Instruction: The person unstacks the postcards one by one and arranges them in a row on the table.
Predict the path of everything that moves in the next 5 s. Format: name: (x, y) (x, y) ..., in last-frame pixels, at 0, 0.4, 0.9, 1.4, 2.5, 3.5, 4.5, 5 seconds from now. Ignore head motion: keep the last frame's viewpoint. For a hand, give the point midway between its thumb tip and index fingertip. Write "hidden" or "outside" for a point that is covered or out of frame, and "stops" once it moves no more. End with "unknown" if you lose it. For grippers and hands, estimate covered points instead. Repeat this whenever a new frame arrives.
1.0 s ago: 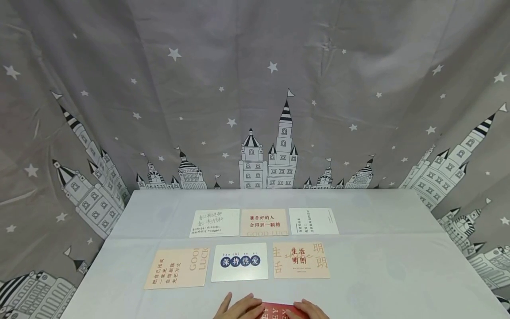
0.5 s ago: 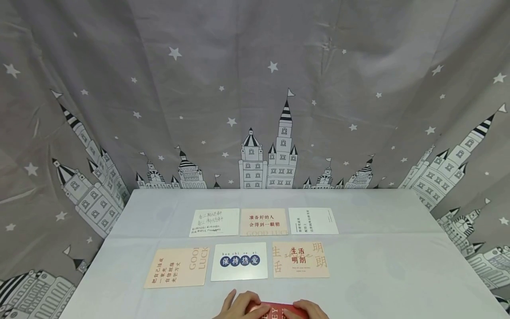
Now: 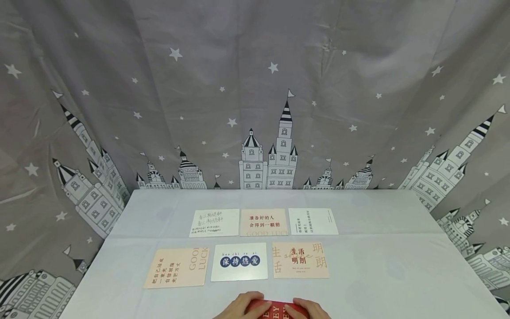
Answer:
red MONEY postcard: (277, 312) (279, 311) (288, 309) (299, 305) (329, 285) (342, 273) (352, 263) (356, 260)
right hand: outside outside (283, 313) (294, 306) (328, 287) (343, 273) (352, 262) (357, 261)

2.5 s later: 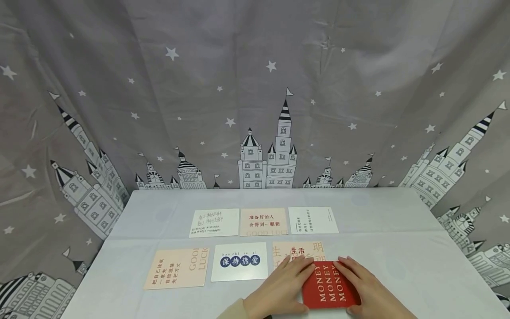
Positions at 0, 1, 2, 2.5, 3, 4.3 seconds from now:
red MONEY postcard: (329, 284) (343, 272) (352, 262) (357, 259) (360, 259) (356, 260)
left hand: (303, 285) (316, 273) (327, 263) (331, 260) (334, 259) (306, 249)
right hand: (328, 286) (344, 272) (353, 261) (357, 260) (359, 260) (342, 252)

